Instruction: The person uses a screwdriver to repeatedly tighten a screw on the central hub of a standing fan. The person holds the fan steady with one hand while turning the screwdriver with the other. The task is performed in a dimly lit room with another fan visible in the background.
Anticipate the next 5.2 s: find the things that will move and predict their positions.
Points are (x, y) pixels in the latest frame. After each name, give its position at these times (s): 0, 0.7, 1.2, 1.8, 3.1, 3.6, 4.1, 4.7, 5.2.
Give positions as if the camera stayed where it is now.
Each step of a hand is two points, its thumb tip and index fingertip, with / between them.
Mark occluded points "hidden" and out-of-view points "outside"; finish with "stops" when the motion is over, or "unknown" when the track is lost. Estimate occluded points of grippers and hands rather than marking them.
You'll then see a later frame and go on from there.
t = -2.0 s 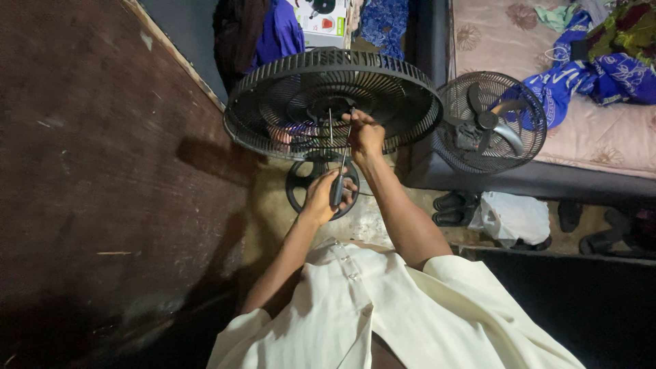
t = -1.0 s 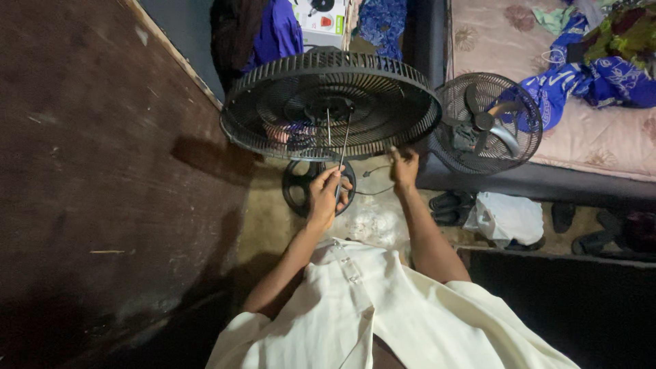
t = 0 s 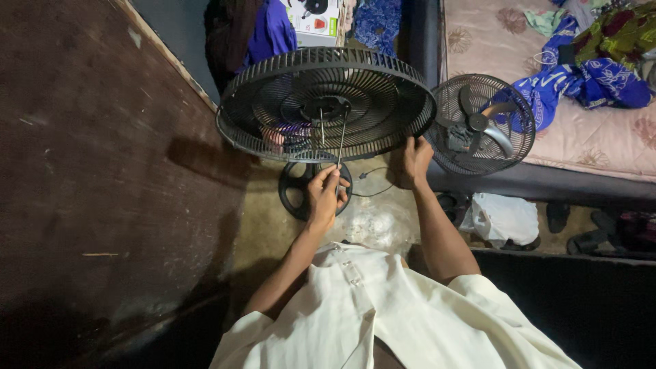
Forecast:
left hand: (336, 171)/(341, 166) (335, 172)/(340, 167) (335, 173)/(339, 168) (335, 180)/(337, 167) (330, 178)/(333, 167) (334, 174)/(330, 163) (338, 180)/(329, 165) (333, 175)/(323, 163) (326, 176)/(323, 166)
right hand: (412, 137)/(412, 140) (401, 141)/(401, 148) (408, 139)/(408, 140) (408, 139)/(409, 144) (404, 140)/(405, 145) (404, 141)/(404, 146) stops

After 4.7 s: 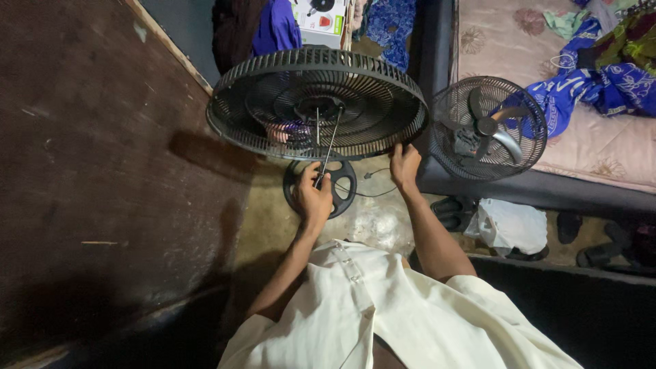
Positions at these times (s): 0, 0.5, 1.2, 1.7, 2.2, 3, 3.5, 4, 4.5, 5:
left hand: (328, 174)/(319, 163) (321, 176)/(318, 165) (322, 178)/(325, 180) (320, 176)/(330, 180) (322, 176)/(329, 179) (323, 172)/(316, 172) (323, 172)/(314, 163) (323, 172)/(321, 163) (323, 174)/(318, 161) (324, 170)/(314, 157)

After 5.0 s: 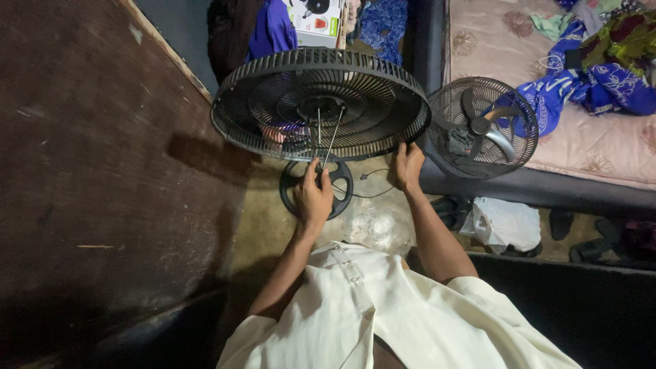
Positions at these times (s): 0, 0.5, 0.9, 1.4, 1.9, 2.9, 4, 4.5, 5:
black-handled screwdriver: (327, 157) (324, 156) (319, 160) (310, 162) (186, 170) (186, 112) (188, 152) stops
left hand: (327, 170)/(316, 157) (323, 169)/(314, 157) (319, 168)/(310, 154) (305, 177)/(301, 166) (211, 164)/(207, 164) (203, 132)/(191, 128) (201, 168)/(194, 165) stops
right hand: (404, 142)/(404, 144) (354, 124)/(350, 140) (349, 107)/(348, 114) (353, 110)/(346, 113) (362, 145)/(350, 156) (326, 130)/(321, 131) (320, 132)/(320, 124) (319, 126)/(320, 122) (325, 127)/(327, 125)

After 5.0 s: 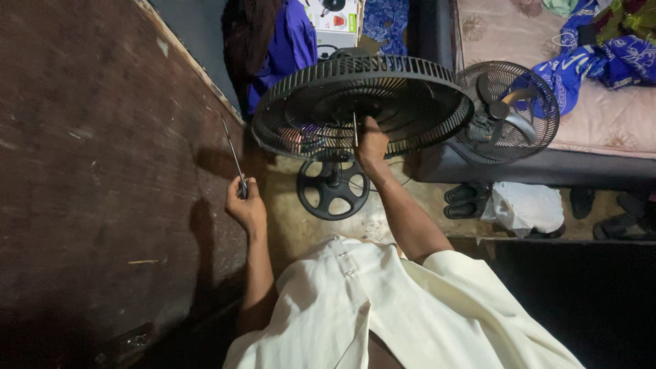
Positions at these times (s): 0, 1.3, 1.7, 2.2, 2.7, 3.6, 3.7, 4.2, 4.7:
black-handled screwdriver: (237, 164) (241, 119) (228, 108) (228, 106) (236, 149) (330, 167) (328, 168) (331, 167) (334, 167)
black standing fan with open grille: (362, 109) (357, 109) (350, 108) (350, 109) (350, 108) (348, 107) (345, 108) stops
left hand: (251, 180)/(244, 177) (261, 138)/(243, 135) (245, 123)/(234, 121) (245, 124)/(232, 123) (246, 139)/(234, 139) (330, 179)/(325, 173) (330, 179)/(325, 173) (331, 181)/(326, 173) (334, 182)/(329, 174)
right hand: (362, 129)/(363, 126) (359, 125)/(366, 125) (352, 125)/(372, 124) (350, 126)/(361, 132) (350, 125)/(364, 130) (349, 123)/(352, 139) (350, 125)/(351, 137) (349, 126)/(346, 126) (350, 124)/(347, 125)

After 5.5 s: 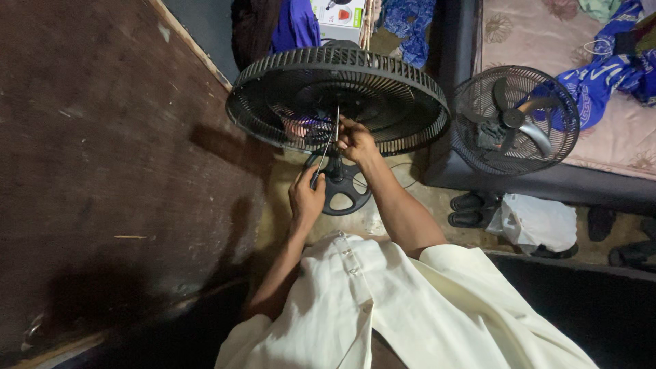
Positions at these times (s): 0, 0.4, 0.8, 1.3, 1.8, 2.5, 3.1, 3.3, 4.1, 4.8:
black-handled screwdriver: (323, 158) (329, 162) (330, 161) (332, 160) (330, 160) (329, 168) (327, 171) (321, 176) (304, 192) (293, 195)
left hand: (321, 174)/(317, 165) (327, 179)/(330, 172) (334, 175)/(327, 175) (332, 178)/(331, 167) (333, 177)/(323, 166) (322, 173)/(330, 169) (320, 176)/(328, 172) (313, 179)/(322, 176) (295, 198)/(303, 196) (282, 201)/(291, 199)
right hand: (344, 118)/(341, 118) (344, 119)/(339, 119) (342, 122)/(341, 123) (341, 121)/(339, 121) (344, 129)/(337, 122) (342, 120)/(340, 124) (346, 127)/(343, 127) (356, 148)/(356, 137) (363, 149)/(358, 158) (363, 121)/(364, 119)

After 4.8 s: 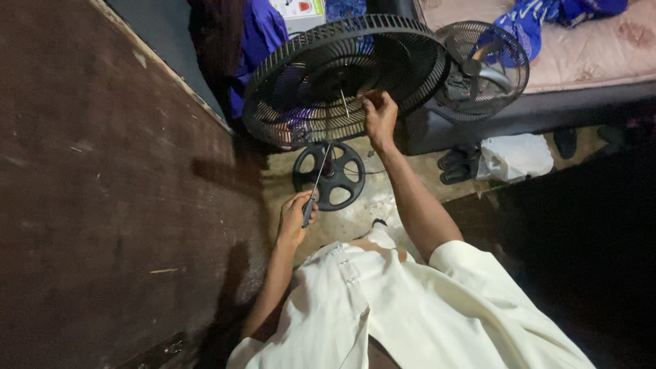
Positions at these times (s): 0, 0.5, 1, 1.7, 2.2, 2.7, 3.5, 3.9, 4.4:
black-handled screwdriver: (315, 189) (318, 185) (325, 180) (328, 173) (329, 173) (329, 173) (330, 172) (346, 158) (347, 145)
black standing fan with open grille: (345, 82) (342, 89) (339, 85) (337, 91) (341, 88) (340, 89) (342, 90) (338, 89) (338, 95)
left hand: (306, 196)/(313, 193) (309, 194)/(316, 190) (317, 189)/(322, 185) (321, 184)/(327, 179) (321, 184)/(328, 180) (322, 182)/(328, 178) (322, 181)/(329, 177) (345, 174)/(346, 164) (350, 162)/(345, 151)
right hand: (364, 100)/(366, 98) (362, 99)/(359, 94) (365, 100)/(360, 89) (365, 99)/(358, 93) (364, 95)/(358, 91) (365, 102)/(362, 90) (367, 91)/(373, 84) (362, 89)/(365, 93) (359, 97)/(356, 100)

